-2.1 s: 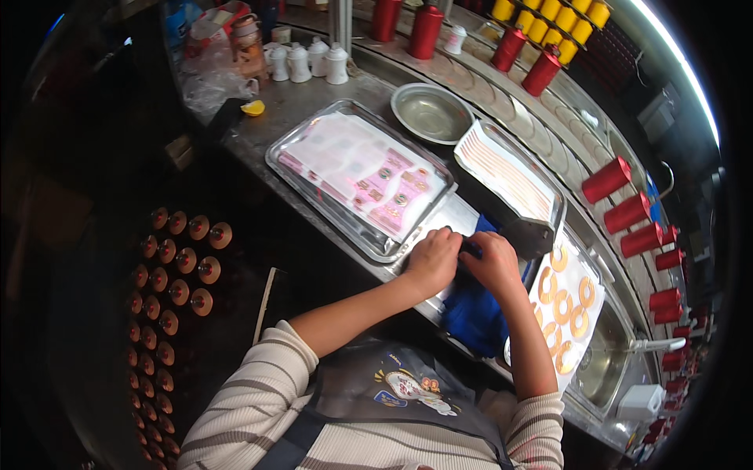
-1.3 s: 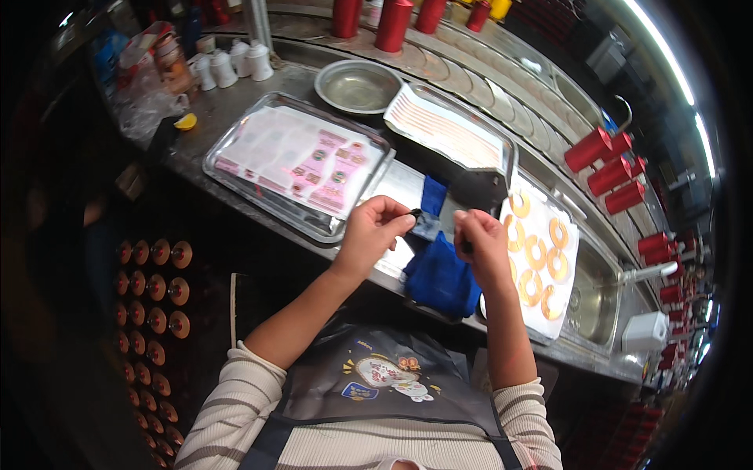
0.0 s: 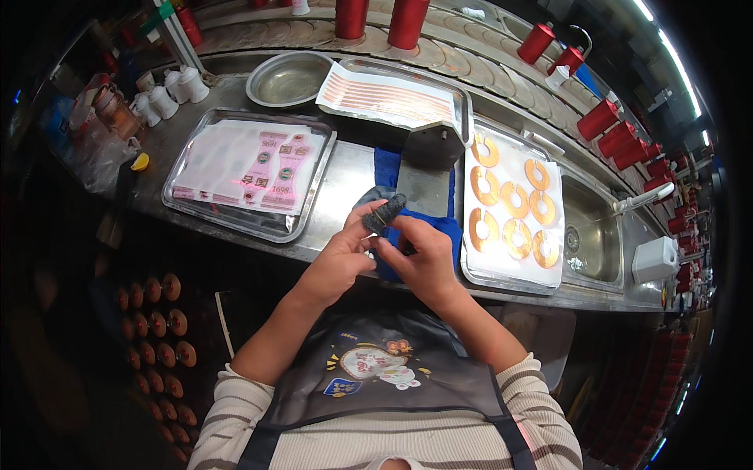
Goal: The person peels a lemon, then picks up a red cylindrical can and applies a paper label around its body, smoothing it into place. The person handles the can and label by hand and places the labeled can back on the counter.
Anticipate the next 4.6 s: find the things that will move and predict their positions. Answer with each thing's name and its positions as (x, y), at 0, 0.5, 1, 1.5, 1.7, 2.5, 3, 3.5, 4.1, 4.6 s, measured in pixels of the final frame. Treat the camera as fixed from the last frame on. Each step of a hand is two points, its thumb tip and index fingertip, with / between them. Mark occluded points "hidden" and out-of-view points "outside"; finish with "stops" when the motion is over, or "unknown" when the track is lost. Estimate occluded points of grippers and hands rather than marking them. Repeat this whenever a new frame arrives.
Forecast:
left hand: (369, 266)/(394, 212) (370, 258)/(395, 214) (355, 271)/(377, 208) (378, 274)/(388, 202) (387, 244)/(382, 191) (379, 242)/(375, 227) (384, 246)/(378, 227) (385, 239)/(379, 215) (400, 221)/(399, 202) (418, 230)/(421, 214)
right hand: (381, 240)/(390, 229) (390, 238)/(391, 232) (372, 240)/(380, 225) (367, 260)/(380, 260) (414, 214)/(394, 220) (416, 234)/(411, 230) (412, 235)/(406, 229) (396, 237)/(397, 220) (420, 264)/(430, 226) (427, 263)/(445, 213)

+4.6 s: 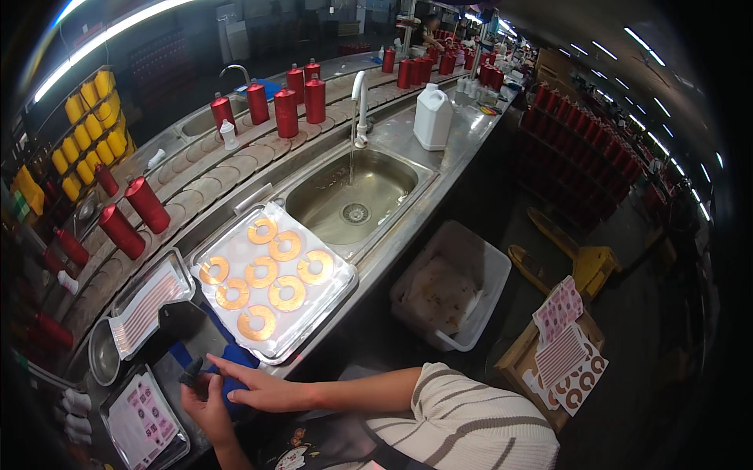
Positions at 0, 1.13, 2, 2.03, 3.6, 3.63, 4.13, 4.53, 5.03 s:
yellow lemon piece: outside outside outside outside outside outside (106, 467) (140, 424) (165, 407)
left hand: (214, 378)/(203, 369) (209, 394)/(197, 382) (202, 412)/(187, 402) (193, 417)/(180, 411) outside outside outside (141, 435)/(141, 437) (169, 425)/(159, 419)
right hand: (230, 392)/(210, 354) (223, 402)/(197, 356) (208, 399)/(187, 366) (209, 387)/(189, 357) (216, 346)/(211, 337) (216, 346)/(211, 337) (212, 362)/(205, 354) (172, 426)/(162, 407) (183, 401)/(174, 389)

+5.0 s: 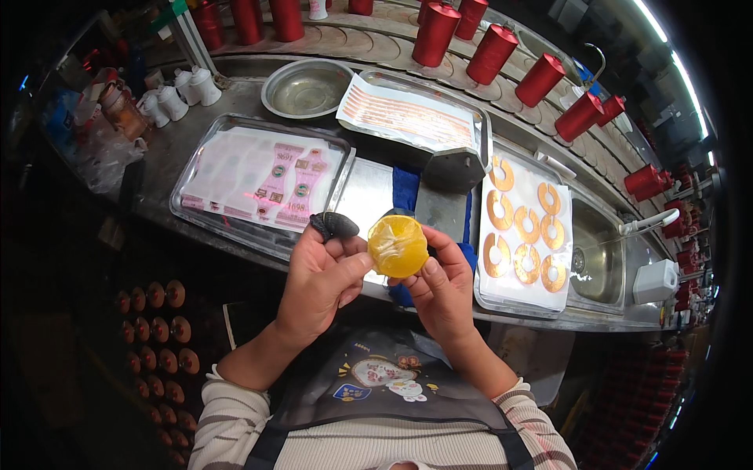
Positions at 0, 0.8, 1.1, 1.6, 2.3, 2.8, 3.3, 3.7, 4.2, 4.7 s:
yellow lemon piece: (398, 246) (407, 269) (405, 269) (403, 250) (416, 253) (413, 277) (411, 272) (423, 281) (431, 288) (421, 298)
left hand: (366, 259)/(351, 232) (374, 263)/(362, 238) (371, 264)/(359, 239) (374, 258)/(362, 237) (388, 273)/(371, 244) (389, 273)/(380, 253) (385, 263)/(376, 247) (393, 278)/(394, 250) (392, 283)/(385, 249) (362, 277)/(355, 250)
right hand: (424, 263)/(412, 232) (436, 277)/(422, 251) (435, 272)/(419, 252) (434, 252)/(405, 243) (415, 270)/(407, 268) (423, 286)/(418, 283) (427, 285)/(422, 283) (434, 287)/(422, 270) (429, 293)/(427, 295) (411, 298)/(412, 296)

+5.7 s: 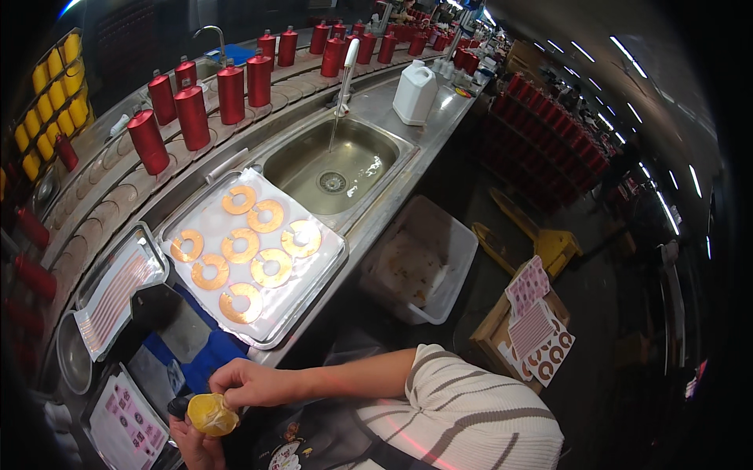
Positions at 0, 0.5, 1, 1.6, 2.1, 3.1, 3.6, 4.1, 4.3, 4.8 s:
yellow lemon piece: (212, 415) (218, 419) (227, 427) (227, 434) (233, 437) (241, 430) (242, 435) (241, 434) (237, 430) (242, 433)
left hand: (200, 416)/(187, 402) (196, 420)/(178, 398) (202, 424)/(180, 413) (203, 433)/(178, 411) (213, 440)/(184, 430) (221, 443)/(199, 434) (219, 444)/(207, 440) (214, 442)/(195, 431) (211, 432)/(189, 421) (206, 428)/(191, 409)
right hand: (226, 404)/(229, 408) (229, 406)/(232, 410) (236, 417)/(238, 419) (235, 422)/(235, 426) (234, 424)/(235, 430) (250, 410)/(248, 414) (251, 423)/(255, 420) (247, 415)/(245, 423) (249, 415)/(246, 417) (252, 419)/(249, 420)

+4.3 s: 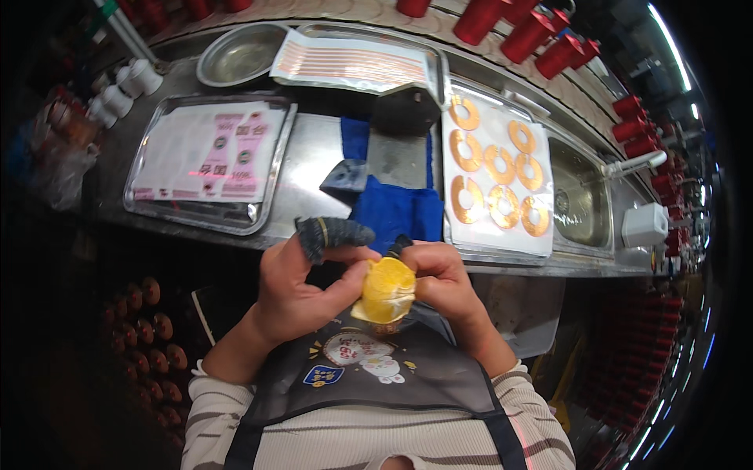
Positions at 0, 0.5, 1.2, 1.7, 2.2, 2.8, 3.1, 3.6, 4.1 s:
yellow lemon piece: (386, 291) (385, 299) (382, 321) (386, 329) hidden hidden hidden hidden (189, 398)
left hand: (362, 267)/(358, 236) (364, 259)/(363, 226) (367, 287)/(365, 238) (371, 298)/(366, 226) outside/(301, 399) (199, 455)/(136, 370) (174, 452)/(135, 409) (139, 419)/(103, 377) (132, 395)/(103, 330)
right hand: (405, 289)/(396, 287) (406, 296)/(399, 293) (406, 316)/(391, 312) (408, 329)/(398, 326) outside/(393, 459) (335, 368)/(317, 324) (305, 343)/(300, 304) (285, 333)/(292, 296) (226, 303)/(261, 269)

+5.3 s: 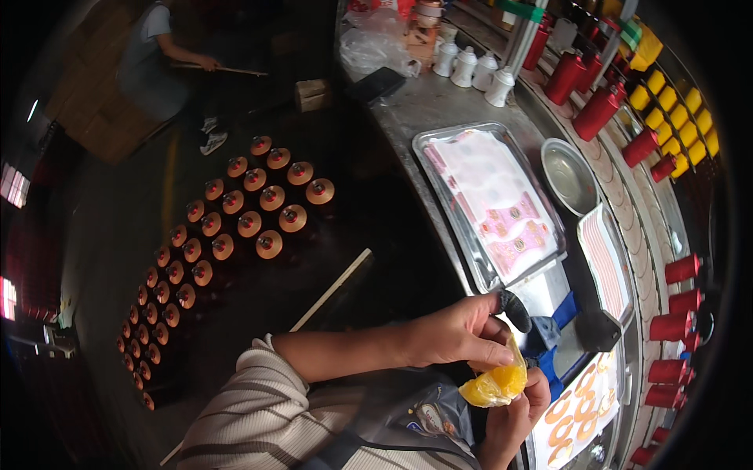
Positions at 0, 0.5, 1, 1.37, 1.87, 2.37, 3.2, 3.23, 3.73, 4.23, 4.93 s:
yellow lemon piece: (497, 381) (488, 394) (505, 388) (508, 396) (496, 410) outside outside outside outside outside outside
left hand: (511, 358)/(521, 325) (503, 374)/(523, 344) (511, 364)/(522, 341) (516, 376)/(531, 342) (515, 393)/(535, 357) (504, 467)/(553, 414) outside/(558, 464) outside/(557, 460) outside/(559, 463) outside/(558, 434) outside/(567, 429)
right hand: (515, 388)/(512, 388) (497, 398)/(494, 397) (514, 394)/(511, 394) (513, 404)/(512, 397) (493, 418)/(496, 411) outside/(461, 451) (487, 457)/(502, 436) (487, 457)/(502, 436) (483, 455)/(495, 438) (494, 451)/(504, 436) (497, 457)/(503, 446)

